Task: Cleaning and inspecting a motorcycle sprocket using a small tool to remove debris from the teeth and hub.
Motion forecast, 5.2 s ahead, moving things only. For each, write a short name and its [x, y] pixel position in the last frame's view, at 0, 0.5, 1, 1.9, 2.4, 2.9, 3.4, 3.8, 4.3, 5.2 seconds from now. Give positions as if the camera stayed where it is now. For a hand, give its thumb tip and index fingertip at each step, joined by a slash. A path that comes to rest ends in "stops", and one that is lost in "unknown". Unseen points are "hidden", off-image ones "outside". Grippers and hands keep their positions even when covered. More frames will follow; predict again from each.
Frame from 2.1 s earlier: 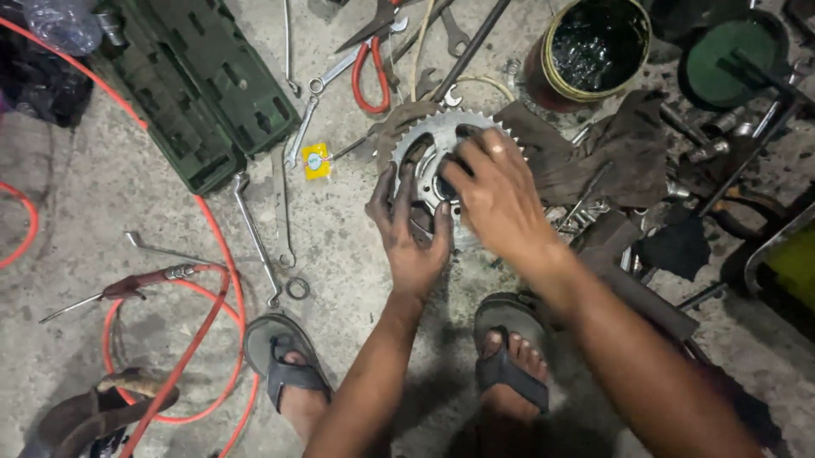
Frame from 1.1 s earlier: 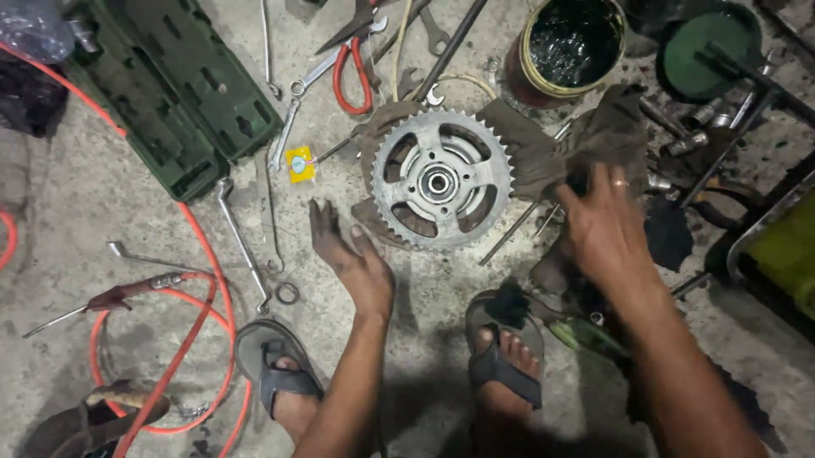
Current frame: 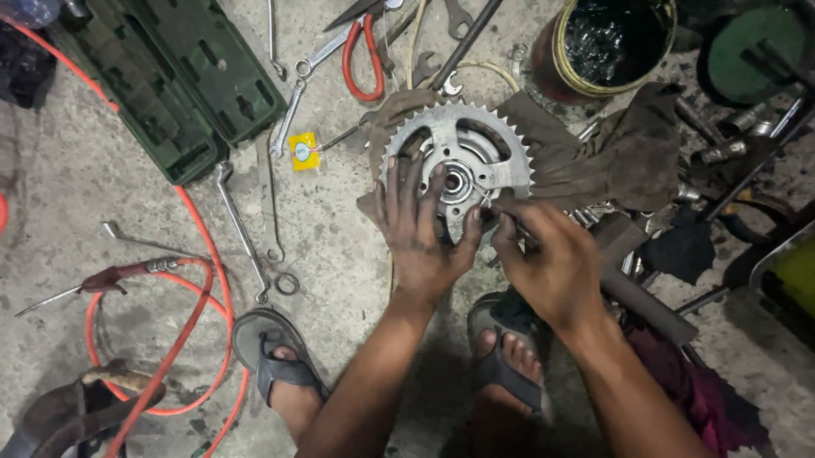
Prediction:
silver motorcycle sprocket with hub: [456, 176] [452, 175] [456, 173] [438, 172] [436, 178] [434, 182] [434, 181] [432, 184] [431, 183] [458, 186]
small screwdriver: [507, 216] [493, 200] [509, 209] [470, 164] [428, 158] [419, 156] hidden hidden hidden [484, 258]
left hand: [479, 206]/[444, 164] [475, 206]/[443, 165] [480, 207]/[446, 165] [471, 233]/[446, 194] [469, 237]/[444, 198] [466, 239]/[444, 203] [469, 239]/[444, 202] [466, 238]/[442, 204] [464, 242]/[442, 204] [441, 196]/[414, 213]
right hand: [503, 218]/[494, 212] [504, 206]/[490, 196] [497, 204]/[486, 196] [513, 179]/[497, 143] [475, 163]/[474, 148] [488, 165]/[459, 137] [491, 157]/[445, 134] [472, 165]/[432, 149] [467, 170]/[424, 146] [488, 260]/[491, 254]

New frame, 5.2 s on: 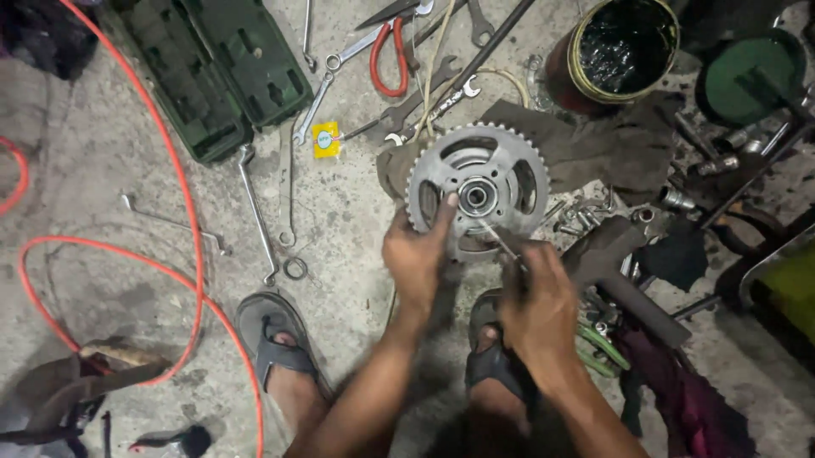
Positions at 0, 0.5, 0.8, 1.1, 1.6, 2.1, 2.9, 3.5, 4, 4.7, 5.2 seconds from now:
small screwdriver: [509, 251] [506, 237] [497, 235] [489, 234] [497, 239] [480, 239] [504, 241] [520, 221] [492, 169] hidden hidden
left hand: [463, 199]/[433, 215] [467, 196]/[446, 213] [468, 192]/[446, 211] [462, 193]/[440, 213] [460, 191]/[440, 215] [461, 186]/[441, 211] [455, 191]/[438, 211] [463, 202]/[440, 213] [462, 209]/[427, 208] [456, 220]/[430, 212] [409, 209]/[416, 206]
right hand: [502, 262]/[506, 257] [505, 240]/[503, 246] [498, 240]/[488, 239] [490, 242]/[479, 235] [496, 248]/[490, 246] [479, 256]/[478, 251] [507, 256]/[495, 255] [525, 233]/[522, 234] [520, 199]/[495, 181] [471, 181]/[476, 187] [455, 178]/[467, 184]

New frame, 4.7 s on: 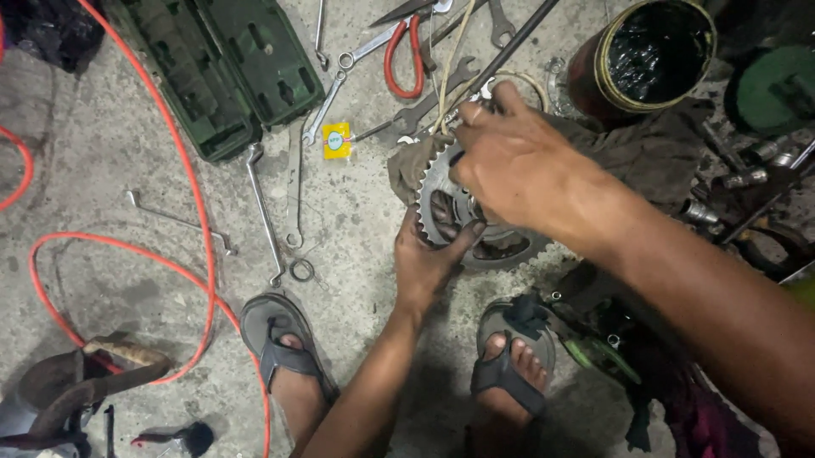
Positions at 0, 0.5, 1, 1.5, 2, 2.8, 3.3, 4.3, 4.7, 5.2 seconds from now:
silver motorcycle sprocket with hub: [484, 204] [483, 204] [491, 200] [492, 200] [495, 200] stops
small dark cloth scrap: [526, 316] [526, 316] [526, 316] [526, 316] [526, 316] [529, 309] [582, 249] [577, 349] [577, 349] hidden
small screwdriver: hidden hidden [555, 151] [550, 177] [547, 184] [631, 175] [591, 286] [545, 170] [543, 176] [533, 193]
left hand: [476, 229]/[448, 219] [426, 217]/[433, 212] [471, 142]/[466, 129] [496, 212]/[429, 176] [531, 227]/[483, 172] [518, 333]/[538, 303] [581, 272]/[592, 292] [518, 216]/[486, 161] stops
right hand: [494, 192]/[499, 198] [477, 187]/[489, 193] [567, 180]/[565, 145] [552, 202]/[562, 191] [559, 202]/[554, 188] [633, 185]/[650, 178] [589, 299]/[591, 287] [569, 198]/[554, 182] [571, 206]/[552, 197] [538, 231]/[534, 210]

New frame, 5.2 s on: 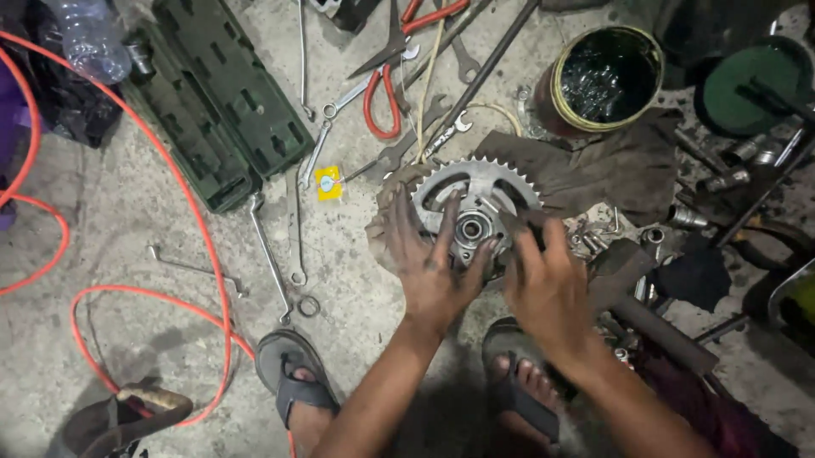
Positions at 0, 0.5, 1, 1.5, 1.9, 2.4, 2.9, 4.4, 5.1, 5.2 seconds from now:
small screwdriver: [508, 220] [507, 224] [510, 223] [511, 219] [511, 217] [508, 216] [511, 219] [505, 217] [711, 294] [704, 303]
left hand: [494, 241]/[460, 198] [494, 242]/[459, 197] [497, 240]/[464, 195] [500, 238]/[468, 192] [499, 240]/[466, 192] [499, 240]/[466, 192] [502, 238]/[467, 193] [498, 240]/[464, 192] [514, 253]/[475, 184] [519, 266]/[485, 195]
right hand: [518, 255]/[510, 236] [518, 249]/[498, 225] [518, 247]/[501, 224] [514, 248]/[504, 227] [517, 240]/[502, 226] [512, 238]/[499, 221] [516, 243]/[501, 221] [503, 233]/[495, 223] [702, 314]/[722, 287] [695, 323]/[714, 301]

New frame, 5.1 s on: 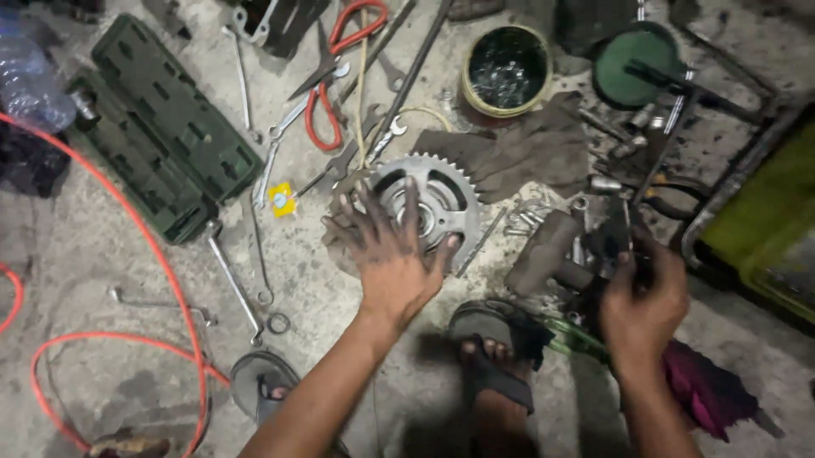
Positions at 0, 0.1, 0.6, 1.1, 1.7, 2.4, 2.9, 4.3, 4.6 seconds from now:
silver motorcycle sprocket with hub: [418, 216] [414, 215] [414, 227] [403, 224] [411, 226] [401, 231] stops
small screwdriver: [630, 244] [627, 254] [510, 348] [517, 336] [513, 338] [512, 329] hidden hidden hidden
red-handled scissors: [326, 69] [326, 69] [326, 69] [326, 69] [326, 69] [326, 69] [326, 69] [326, 69] [304, 72]
left hand: [455, 239]/[408, 181] [462, 250]/[418, 188] [424, 187]/[373, 159] [387, 194]/[372, 161] [400, 198]/[381, 160] [372, 160]/[364, 146] [226, 174]/[229, 157] [322, 148]/[328, 186] [305, 149]/[310, 145]
right hand: [628, 264]/[638, 236] [624, 274]/[635, 250] [494, 350]/[506, 337] [507, 345]/[506, 327] [504, 346]/[499, 320] [500, 327]/[499, 317] [493, 334]/[486, 309] [535, 382]/[519, 332] [504, 380]/[484, 339]

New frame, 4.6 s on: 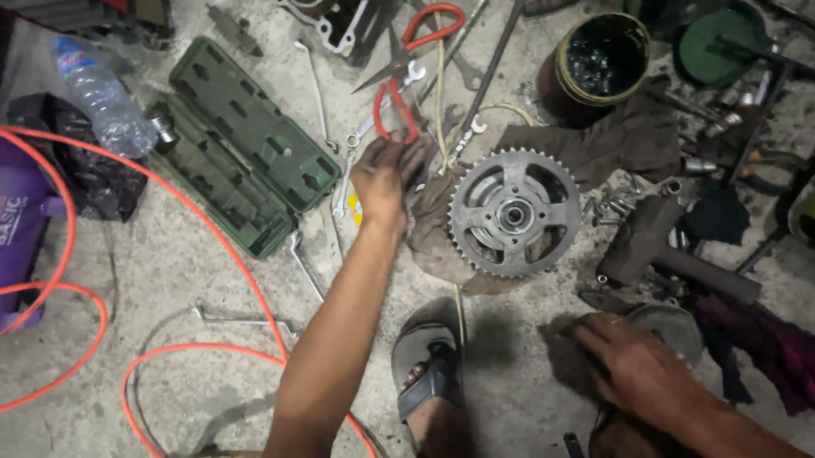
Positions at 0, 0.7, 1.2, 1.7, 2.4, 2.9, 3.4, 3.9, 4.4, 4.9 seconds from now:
silver motorcycle sprocket with hub: [514, 212] [514, 212] [506, 200] [505, 198] [505, 202] [519, 231] stops
red-handled scissors: [399, 66] [622, 196] [579, 166] [580, 171] [573, 183] [562, 179] [398, 204] stops
left hand: [395, 142]/[396, 138] [588, 334]/[583, 332] [476, 194]/[449, 178] [474, 192]/[455, 179] [475, 194]/[456, 177] [449, 244]/[455, 246] [520, 333]/[524, 323] [531, 332]/[532, 326] [532, 325]/[535, 320] [535, 289]/[530, 276]
right hand: [597, 373]/[573, 331] [638, 204]/[622, 208] [554, 172]/[592, 158] [565, 175]/[593, 155] [553, 183]/[588, 173] [538, 170]/[571, 163] [599, 358]/[599, 340] [672, 342]/[683, 352] [674, 384]/[677, 384] [593, 285]/[585, 254]

